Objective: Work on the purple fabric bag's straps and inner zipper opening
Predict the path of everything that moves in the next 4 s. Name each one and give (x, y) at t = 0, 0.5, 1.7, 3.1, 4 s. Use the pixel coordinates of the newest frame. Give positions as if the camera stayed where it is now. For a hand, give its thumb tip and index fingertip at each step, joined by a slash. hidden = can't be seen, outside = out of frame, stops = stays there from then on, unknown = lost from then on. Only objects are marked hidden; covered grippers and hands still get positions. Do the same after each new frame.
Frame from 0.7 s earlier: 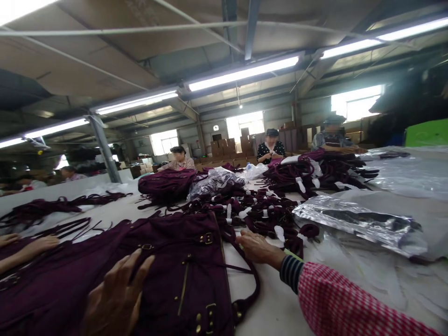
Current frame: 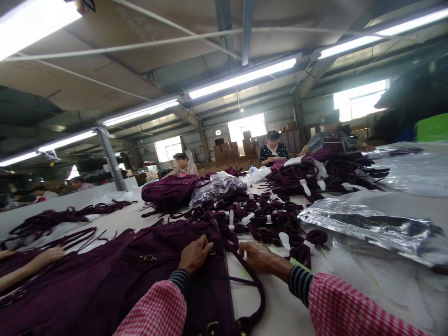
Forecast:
purple fabric bag: (158, 275) (169, 276) (180, 273) (181, 275) (155, 297)
small green paper tag: hidden (265, 284) hidden (289, 290) (230, 292)
left hand: (212, 242)/(208, 247) (231, 246)/(227, 248) (235, 229)/(242, 220) (234, 294)/(251, 301) (202, 304)/(195, 313)
right hand: (251, 259)/(240, 256) (264, 272)/(261, 279) (254, 233)/(244, 228) (287, 282)/(280, 274) (241, 287)/(231, 289)

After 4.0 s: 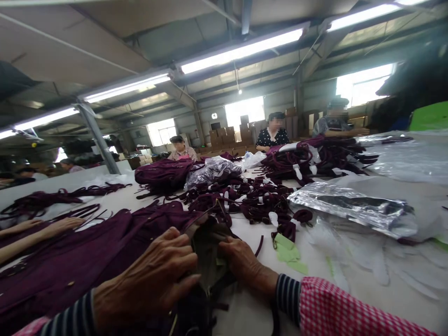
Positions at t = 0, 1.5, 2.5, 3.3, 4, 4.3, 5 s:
purple fabric bag: (150, 266) (153, 274) (156, 271) (150, 270) (151, 269) (151, 276) (149, 280)
small green paper tag: (221, 261) (212, 241) (214, 237) (209, 253) (211, 254) (212, 255) hidden
left hand: (195, 271)/(188, 277) (205, 251)/(205, 245) (197, 267)/(197, 272) (200, 268)/(196, 277) (203, 269)/(198, 275) (198, 269)/(197, 272) (201, 263)/(199, 271)
right hand: (231, 257)/(222, 259) (218, 233)/(211, 232) (221, 230)/(214, 229) (218, 246)/(208, 243) (209, 250)/(206, 246) (222, 252)/(216, 247) (214, 258)/(210, 263)

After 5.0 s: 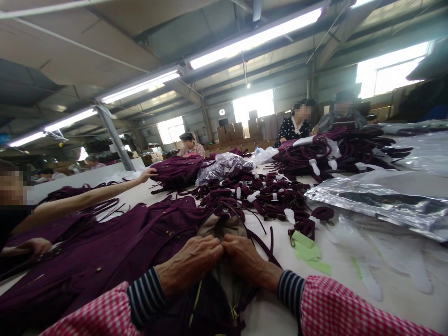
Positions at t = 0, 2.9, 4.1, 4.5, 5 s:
purple fabric bag: (168, 271) (194, 262) (191, 268) (200, 246) (201, 226)
left hand: (217, 257)/(216, 265) (233, 231)/(231, 236) (233, 228)/(231, 235) (232, 230)/(230, 236) (232, 233)/(233, 239)

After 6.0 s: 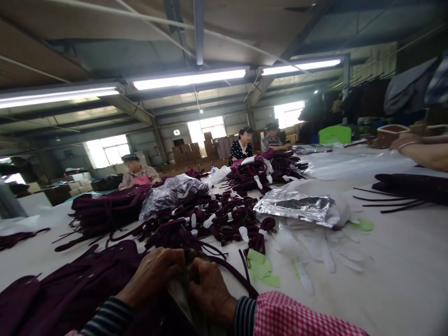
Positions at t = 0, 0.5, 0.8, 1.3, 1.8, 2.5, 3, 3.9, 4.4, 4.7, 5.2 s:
purple fabric bag: (140, 294) (151, 286) (147, 289) (139, 294) (107, 330) outside outside (110, 318) (105, 325) (102, 329) (98, 335)
bundled purple strap with white wrap: (255, 240) (255, 240) (258, 227) (199, 221) (181, 255) (176, 250) (177, 250) (184, 250) (184, 253) (184, 255) (183, 258)
left hand: (179, 269)/(182, 273) (225, 230)/(235, 234) (262, 245)/(263, 247) (204, 210)/(205, 203) (186, 248)/(188, 243) (174, 270)/(178, 269) (176, 266)/(186, 257) (185, 264)/(186, 272) unknown
right hand: (194, 287)/(190, 281) (187, 279)/(185, 281) unknown

